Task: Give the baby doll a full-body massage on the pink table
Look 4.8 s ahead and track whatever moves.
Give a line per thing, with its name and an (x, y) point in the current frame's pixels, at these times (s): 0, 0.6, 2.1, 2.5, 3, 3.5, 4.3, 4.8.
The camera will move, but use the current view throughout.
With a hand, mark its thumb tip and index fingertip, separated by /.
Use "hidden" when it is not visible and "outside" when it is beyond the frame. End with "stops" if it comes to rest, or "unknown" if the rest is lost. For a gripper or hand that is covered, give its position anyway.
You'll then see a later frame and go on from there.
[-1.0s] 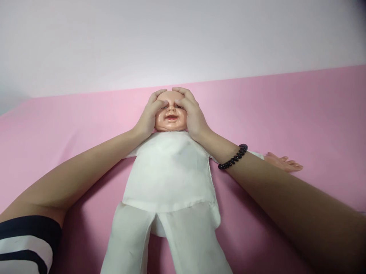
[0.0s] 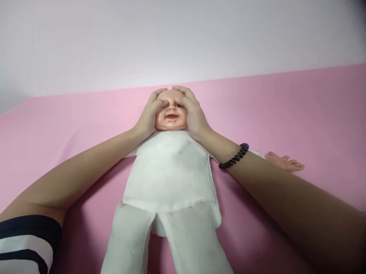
left hand: (167, 97)/(168, 92) (168, 97)/(168, 92) (173, 113)/(169, 92) (171, 116)/(169, 92) (169, 122)/(170, 89) stops
right hand: (176, 96)/(172, 90) (176, 94)/(172, 90) (175, 117)/(173, 88) (175, 117)/(173, 88) (174, 125)/(170, 85) stops

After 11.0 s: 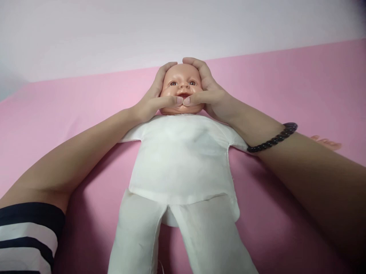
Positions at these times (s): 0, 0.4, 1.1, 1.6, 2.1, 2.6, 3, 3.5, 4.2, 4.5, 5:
left hand: (182, 102)/(183, 64) (180, 103)/(182, 66) (180, 100)/(185, 63) (180, 103)/(184, 66) (179, 102)/(186, 66) (178, 102)/(183, 66) (179, 103)/(186, 66) (177, 103)/(182, 66) (169, 92)/(182, 64) (159, 88)/(180, 68) (172, 92)/(184, 64)

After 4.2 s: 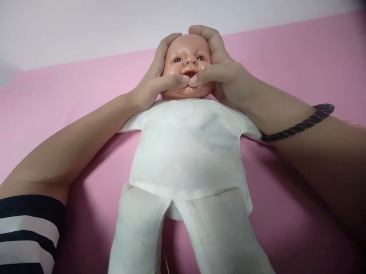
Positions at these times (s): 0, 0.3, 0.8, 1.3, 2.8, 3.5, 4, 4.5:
left hand: (171, 73)/(187, 37) (160, 69)/(184, 43) (175, 72)/(189, 36) (164, 70)/(187, 42) (161, 78)/(167, 84) (154, 72)/(191, 55) (171, 100)/(158, 84) unknown
right hand: (191, 85)/(196, 31) (191, 86)/(196, 32) (191, 85)/(196, 32) (191, 86)/(196, 32) (192, 85)/(195, 34) (195, 85)/(196, 37) (198, 84)/(195, 39) (198, 84)/(192, 37)

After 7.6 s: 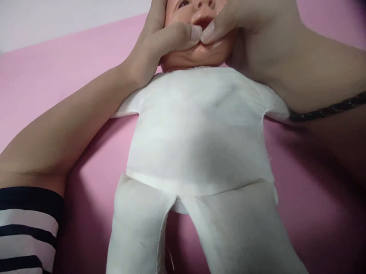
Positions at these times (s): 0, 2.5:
left hand: (140, 77)/(151, 19) (190, 38)/outside

